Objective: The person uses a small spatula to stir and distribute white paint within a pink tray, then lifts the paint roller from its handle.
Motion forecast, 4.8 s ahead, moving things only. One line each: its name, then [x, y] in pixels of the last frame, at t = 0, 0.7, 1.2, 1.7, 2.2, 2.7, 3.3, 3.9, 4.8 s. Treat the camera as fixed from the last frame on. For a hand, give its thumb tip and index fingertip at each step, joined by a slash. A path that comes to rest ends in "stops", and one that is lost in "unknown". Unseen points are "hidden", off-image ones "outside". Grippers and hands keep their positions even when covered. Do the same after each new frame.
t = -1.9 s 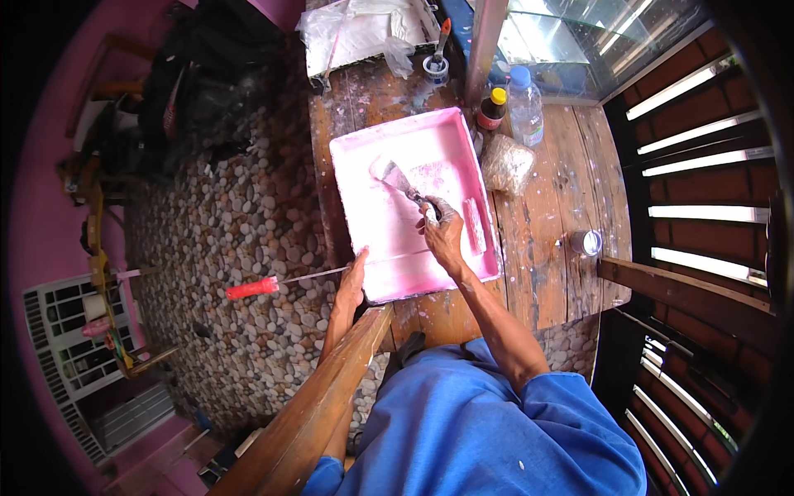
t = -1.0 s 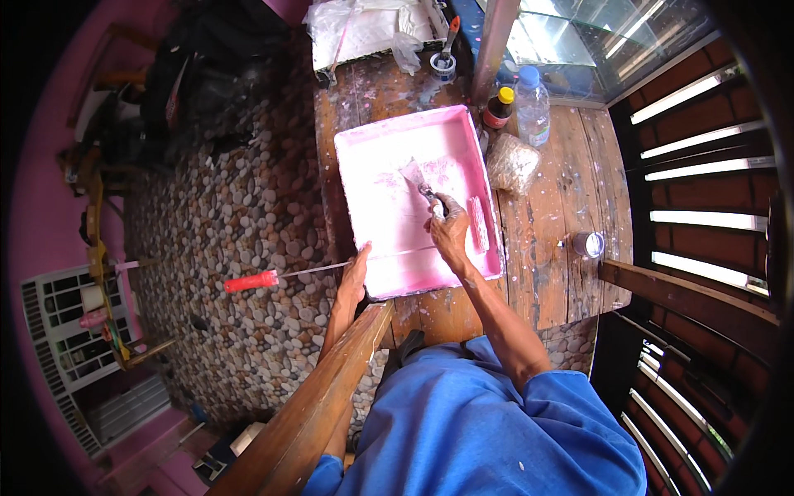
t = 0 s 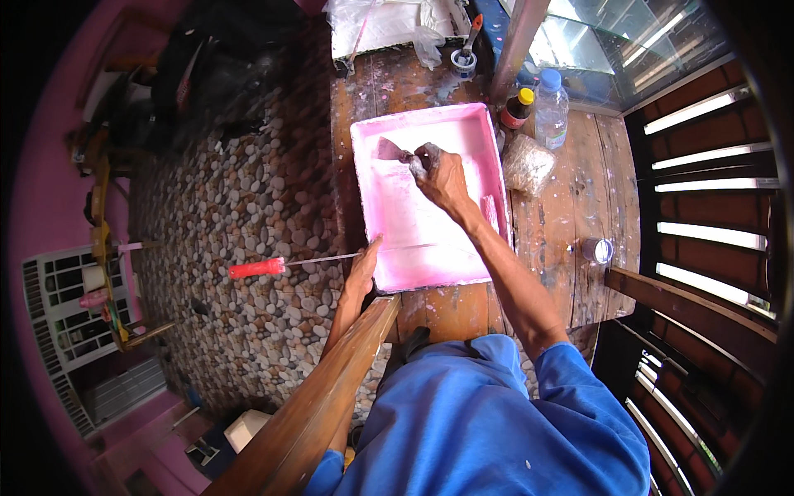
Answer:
small metal spatula: [402, 155] [449, 135] [479, 143] [452, 157] [463, 179] [443, 192] [450, 181] [407, 190] [466, 168]
right hand: [417, 159]/[419, 156] [465, 128]/[470, 127] [487, 155]/[489, 156] [464, 171]/[460, 163] [480, 197]/[484, 187] [455, 220]/[459, 206] [456, 209]/[458, 188] [419, 209]/[421, 197] [479, 183]/[481, 175]

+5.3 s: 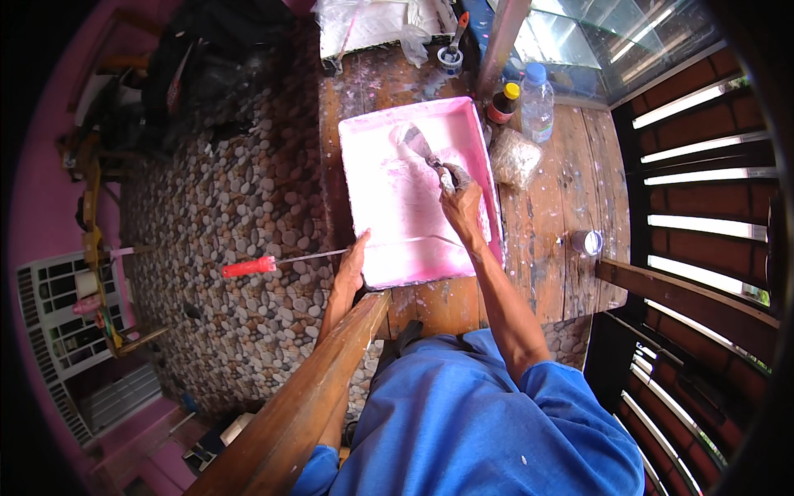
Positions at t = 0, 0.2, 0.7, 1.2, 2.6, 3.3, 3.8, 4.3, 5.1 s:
small metal spatula: [429, 157] [438, 154] [409, 163] [390, 154] [469, 160] [469, 159] [457, 158] [431, 161] [389, 149]
pink paint tray: [421, 193] [420, 193] [420, 193] [419, 194] [419, 191] [415, 191] [400, 198] stops
paint roller with red handle: [342, 252] [342, 252] [342, 252] [342, 252] [339, 248] [331, 246] [320, 256] stops
left hand: [367, 231]/[370, 231] [366, 231]/[368, 232] [367, 231]/[370, 232] [367, 232]/[370, 233] [367, 229]/[372, 226] [362, 229]/[366, 227] [347, 238]/[347, 234] stops
right hand: [444, 173]/[445, 168] [446, 180]/[448, 165] [421, 181]/[423, 173] [404, 166]/[398, 153] [479, 176]/[481, 172] [474, 178]/[476, 172] [466, 182]/[467, 174] [441, 181]/[444, 173] [406, 155]/[406, 155]

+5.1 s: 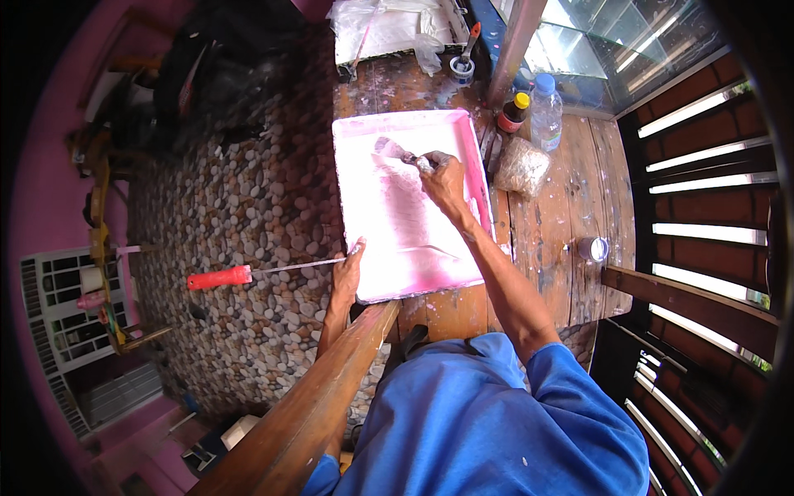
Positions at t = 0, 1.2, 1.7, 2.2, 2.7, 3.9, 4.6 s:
small metal spatula: [403, 155] [373, 132] [419, 130] [392, 133] [407, 134] [460, 170] [450, 165]
right hand: [420, 162]/[419, 162] [386, 114]/[393, 116] [433, 112]/[439, 115] [402, 112]/[409, 118] [419, 114]/[428, 119] [472, 188]/[473, 178] [460, 184]/[461, 176]

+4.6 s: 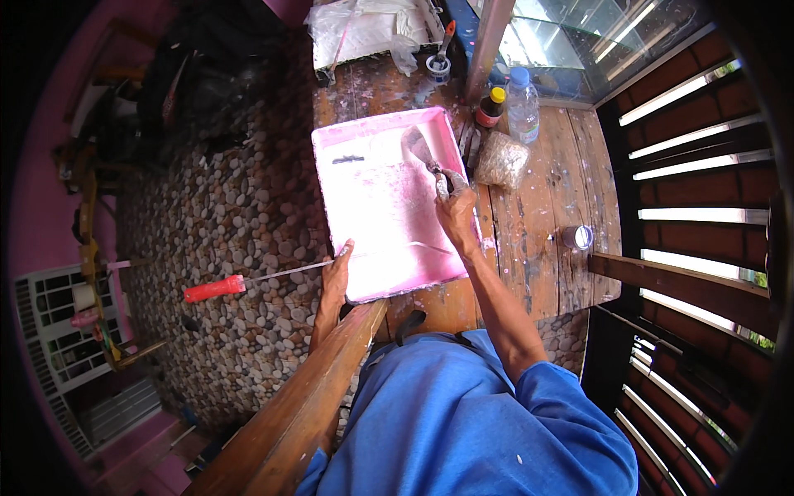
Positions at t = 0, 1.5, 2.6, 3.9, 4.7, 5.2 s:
small metal spatula: [429, 162] [411, 169] [441, 171] [419, 164] [388, 171] [364, 177]
right hand: [440, 180]/[441, 172] [424, 182]/[425, 176] [447, 186]/[450, 180] [431, 178]/[432, 172] [403, 182]/[403, 177] [381, 184]/[380, 178]

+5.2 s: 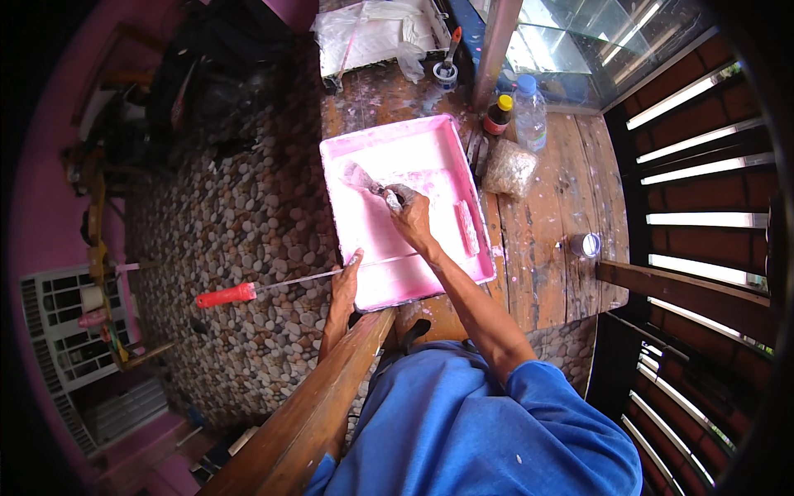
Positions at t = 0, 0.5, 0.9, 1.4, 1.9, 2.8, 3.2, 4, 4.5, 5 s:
small metal spatula: [371, 186] [366, 154] [355, 148] [364, 143] [375, 141] [391, 148] [455, 162] [427, 180] [416, 179] [391, 182]
right hand: [387, 194]/[386, 188] [382, 136]/[383, 135] [365, 122]/[371, 122] [370, 117]/[382, 114] [390, 120]/[393, 118] [403, 135]/[409, 132] [465, 178]/[466, 171] [442, 190]/[444, 186] [425, 191]/[426, 188] [405, 194]/[405, 189]

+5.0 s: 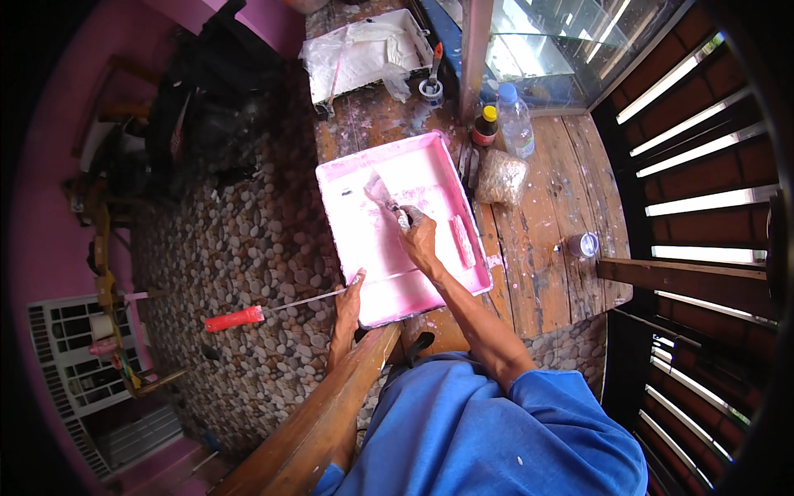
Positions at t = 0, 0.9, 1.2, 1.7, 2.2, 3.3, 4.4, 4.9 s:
small metal spatula: [387, 202] [430, 202] [420, 200] [447, 195] [412, 194] [380, 206] [429, 190] [403, 199]
right hand: [401, 212]/[401, 208] [443, 215]/[443, 207] [439, 213]/[439, 205] [456, 210]/[456, 202] [431, 205]/[431, 198] [390, 215]/[390, 210] [435, 202]/[433, 197] [411, 210]/[408, 205]

